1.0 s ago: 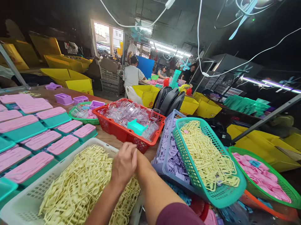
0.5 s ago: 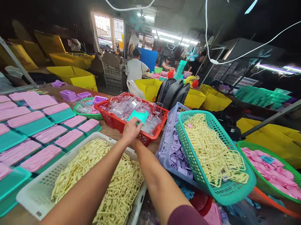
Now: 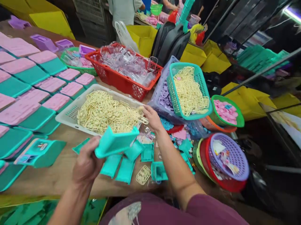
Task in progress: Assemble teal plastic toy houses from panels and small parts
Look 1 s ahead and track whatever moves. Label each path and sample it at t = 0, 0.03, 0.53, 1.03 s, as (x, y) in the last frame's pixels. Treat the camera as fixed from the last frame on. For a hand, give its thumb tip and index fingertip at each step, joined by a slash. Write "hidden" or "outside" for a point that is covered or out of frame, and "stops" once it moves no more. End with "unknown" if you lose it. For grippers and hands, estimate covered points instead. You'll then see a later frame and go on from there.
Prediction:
teal toy house half with molded interior: (121, 145) (120, 154) (151, 204) (173, 157)
pale yellow sprue of small parts: (142, 119) (146, 127) (178, 175) hidden
right hand: (141, 108)/(139, 107) (146, 115)/(144, 115) (179, 166)/(176, 169) (207, 165)/(208, 167)

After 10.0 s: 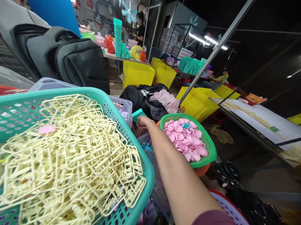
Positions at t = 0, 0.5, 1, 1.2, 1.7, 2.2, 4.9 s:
clear plastic cover piece: hidden (158, 120) outside outside outside hidden outside

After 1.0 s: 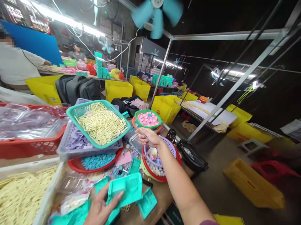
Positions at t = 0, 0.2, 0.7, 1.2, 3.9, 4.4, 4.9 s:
teal toy house half with molded interior: (125, 190) (123, 205) (122, 214) (107, 210) outside (134, 223) outside
clear plastic cover piece: (136, 141) (132, 150) (122, 159) hidden (71, 182) stops
left hand: (123, 191)/(122, 185) (119, 206)/(120, 194) (116, 217)/(121, 191) (102, 219)/(107, 208) outside outside/(128, 219) outside/(131, 224)
right hand: (139, 129)/(137, 133) (136, 142)/(134, 146) (125, 153)/(122, 154) unknown

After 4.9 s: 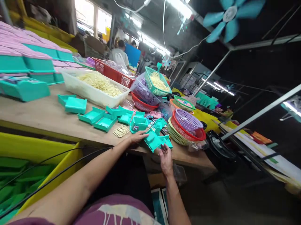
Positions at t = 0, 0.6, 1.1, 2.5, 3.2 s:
teal toy house half with molded interior: (152, 141) (141, 140) (141, 141) (150, 142) (150, 143)
teal toy house wall panel: (105, 122) (106, 121) hidden (138, 140) (138, 141)
left hand: (150, 134)/(152, 134) (113, 130)/(111, 122) unknown
right hand: (160, 149)/(162, 145) (138, 151)/(140, 142) (139, 152)/(139, 133) (145, 152)/(155, 131) (145, 154)/(154, 133)

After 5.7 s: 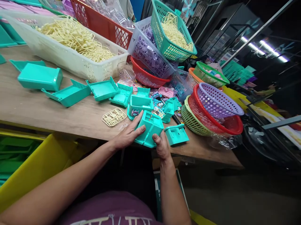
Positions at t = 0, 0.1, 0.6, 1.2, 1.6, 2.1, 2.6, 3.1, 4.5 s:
teal toy house half with molded interior: (155, 132) (155, 132) (156, 132) (156, 133) (156, 133) (155, 133) (153, 134) (153, 139) (152, 138)
teal toy house wall panel: (144, 127) (144, 127) (146, 129) (146, 130) (146, 130) (145, 130) (143, 130) (141, 132) (152, 127)
left hand: (146, 127)/(143, 112) (147, 127)/(144, 111) (148, 131)/(145, 114) (149, 133)/(145, 114) (149, 132)/(145, 114) (147, 134)/(145, 114) (145, 132)/(144, 115) (136, 144)/(146, 117) (154, 146)/(151, 122)

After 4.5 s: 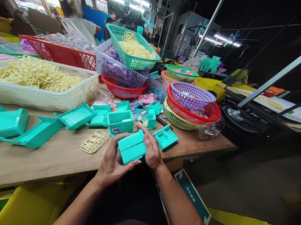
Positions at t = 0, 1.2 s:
teal toy house half with molded interior: (134, 153) (140, 141)
left hand: (139, 160)/(129, 136) (136, 152)/(134, 124)

